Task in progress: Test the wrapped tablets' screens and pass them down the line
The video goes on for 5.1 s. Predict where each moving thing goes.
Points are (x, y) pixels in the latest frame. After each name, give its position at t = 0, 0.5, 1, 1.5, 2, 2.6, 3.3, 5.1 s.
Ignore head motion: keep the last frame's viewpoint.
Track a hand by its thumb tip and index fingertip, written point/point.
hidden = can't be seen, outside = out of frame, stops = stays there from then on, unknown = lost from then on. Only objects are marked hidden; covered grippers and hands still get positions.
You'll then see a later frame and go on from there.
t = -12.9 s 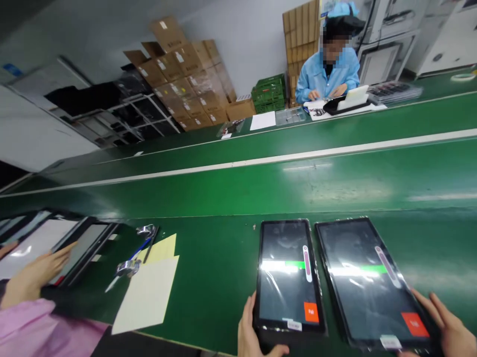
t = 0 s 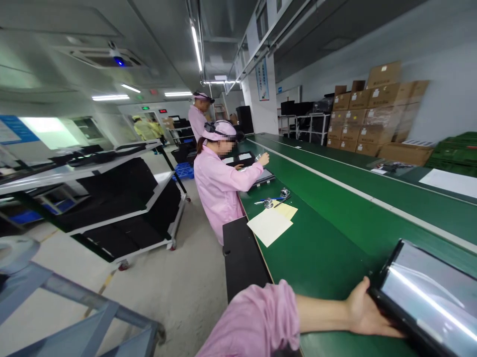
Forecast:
black tablet in clear wrap: (434, 302) (445, 353) outside hidden outside outside outside outside
left hand: (366, 270)/(399, 296) (327, 303)/(331, 292) (366, 322)/(378, 308) outside outside/(414, 346) (371, 317)/(357, 288) (376, 315)/(374, 303) unknown

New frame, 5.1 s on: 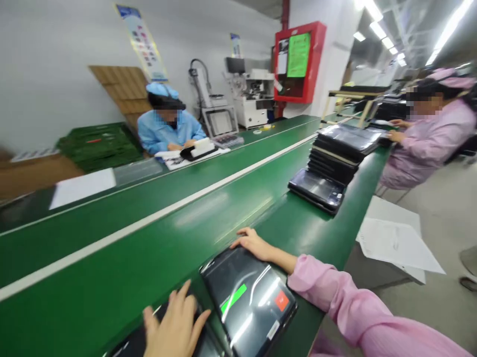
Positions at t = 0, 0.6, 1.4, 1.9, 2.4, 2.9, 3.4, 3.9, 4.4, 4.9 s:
right hand: (240, 239)/(232, 252) (247, 236)/(241, 249) (251, 230)/(240, 235) (251, 229)/(241, 234) (246, 234)/(254, 243) (256, 222)/(242, 235) (245, 247)/(238, 248) (244, 248)/(243, 224) (252, 277)/(246, 236) (258, 260)/(260, 252)

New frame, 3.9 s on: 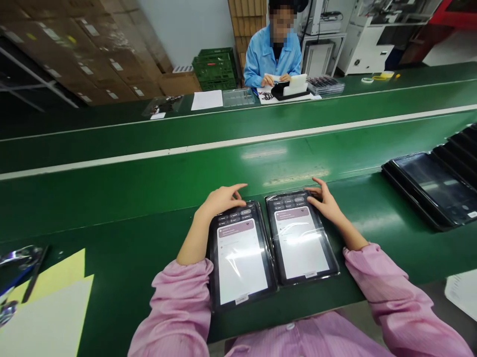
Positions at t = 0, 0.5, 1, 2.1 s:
left hand: (243, 204)/(246, 186) (253, 239)/(258, 199) (253, 235)/(261, 219) (254, 234)/(261, 213)
right hand: (306, 198)/(310, 178) (306, 224)/(311, 189) (314, 215)/(316, 209) (315, 214)/(312, 204)

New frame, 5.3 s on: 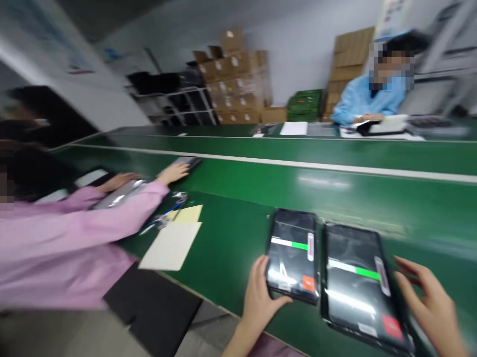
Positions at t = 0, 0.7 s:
left hand: (285, 294)/(266, 258) (275, 291)/(268, 273)
right hand: (397, 281)/(390, 268) (346, 331)/(343, 318)

